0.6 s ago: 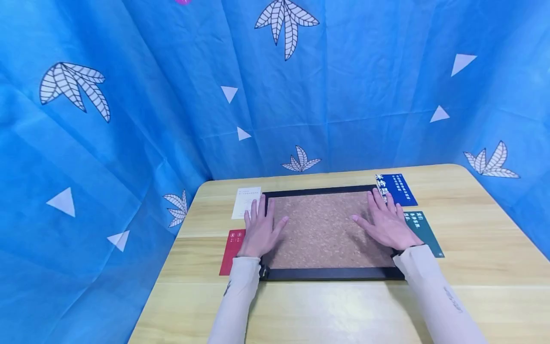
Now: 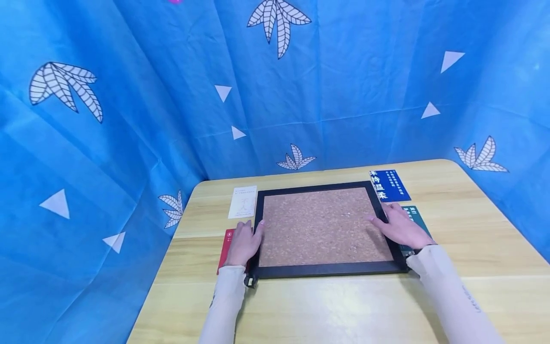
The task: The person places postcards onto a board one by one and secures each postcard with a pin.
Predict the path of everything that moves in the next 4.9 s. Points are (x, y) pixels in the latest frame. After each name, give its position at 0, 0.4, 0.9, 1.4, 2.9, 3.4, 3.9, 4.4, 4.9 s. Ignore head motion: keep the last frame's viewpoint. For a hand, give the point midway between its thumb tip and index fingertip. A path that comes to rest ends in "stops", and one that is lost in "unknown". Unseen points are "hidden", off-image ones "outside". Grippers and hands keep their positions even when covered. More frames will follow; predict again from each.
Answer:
left hand: (254, 224) (257, 232) (257, 229) (260, 229) (248, 217) (223, 206) (223, 208) (227, 213) (229, 214)
right hand: (372, 211) (382, 227) (382, 229) (383, 229) (383, 221) stops

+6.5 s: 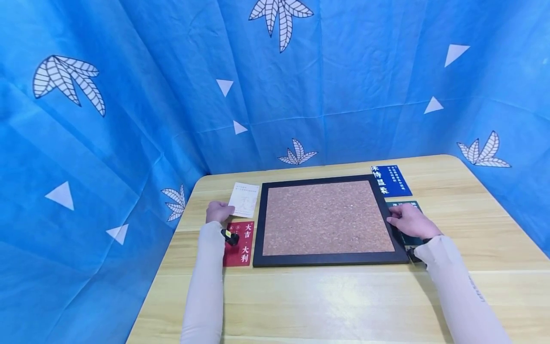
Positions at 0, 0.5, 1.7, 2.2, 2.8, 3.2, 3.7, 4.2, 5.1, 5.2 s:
white postcard: (243, 200) (242, 198) (252, 194) (262, 194) (272, 202) (275, 203) (279, 205) (282, 205) stops
left hand: (227, 208) (225, 204) (236, 201) (246, 202) (258, 207) (261, 210) (265, 212) (267, 210) stops

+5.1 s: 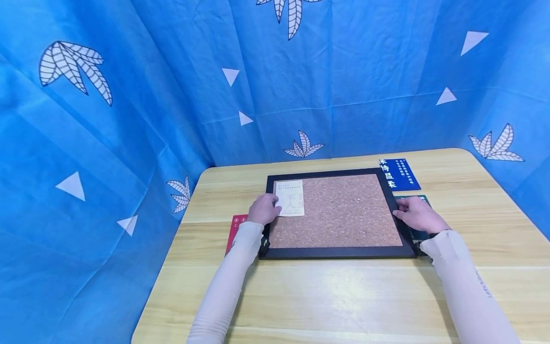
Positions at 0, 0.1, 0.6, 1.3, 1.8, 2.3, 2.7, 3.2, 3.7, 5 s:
right hand: (393, 207) (393, 207) (393, 207) (360, 195) (304, 210) (298, 210) (299, 212) (300, 214) (307, 207) (404, 215)

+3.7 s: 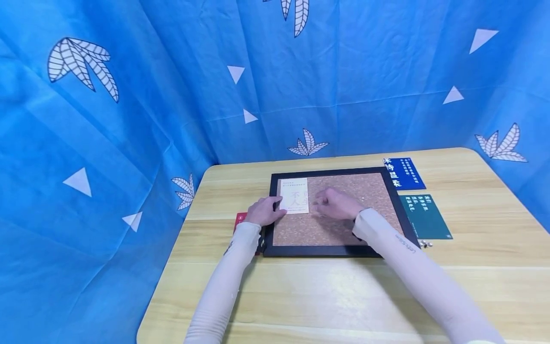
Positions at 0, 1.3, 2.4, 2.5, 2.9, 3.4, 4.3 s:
small metal pin: (430, 245) (430, 245) (432, 244) (431, 245) (430, 246) (436, 237) (418, 220)
right hand: (311, 205) (409, 213) (431, 248) (429, 249) (429, 249) (435, 241) (418, 221)

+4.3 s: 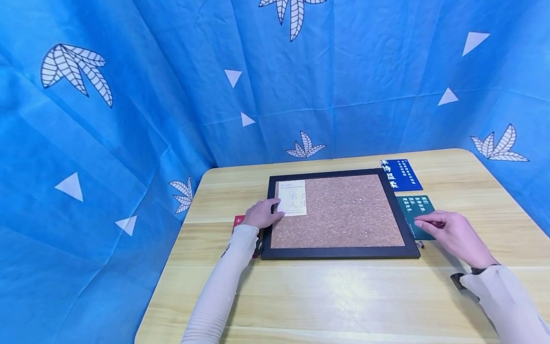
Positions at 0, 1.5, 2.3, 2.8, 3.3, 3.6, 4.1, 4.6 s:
small metal pin: (415, 222) (368, 202) (342, 191) (332, 186) (319, 185) (314, 183) (309, 183) (305, 182)
right hand: (414, 222) (366, 205) (340, 193) (329, 187) (317, 186) (313, 187) (307, 184) (304, 182)

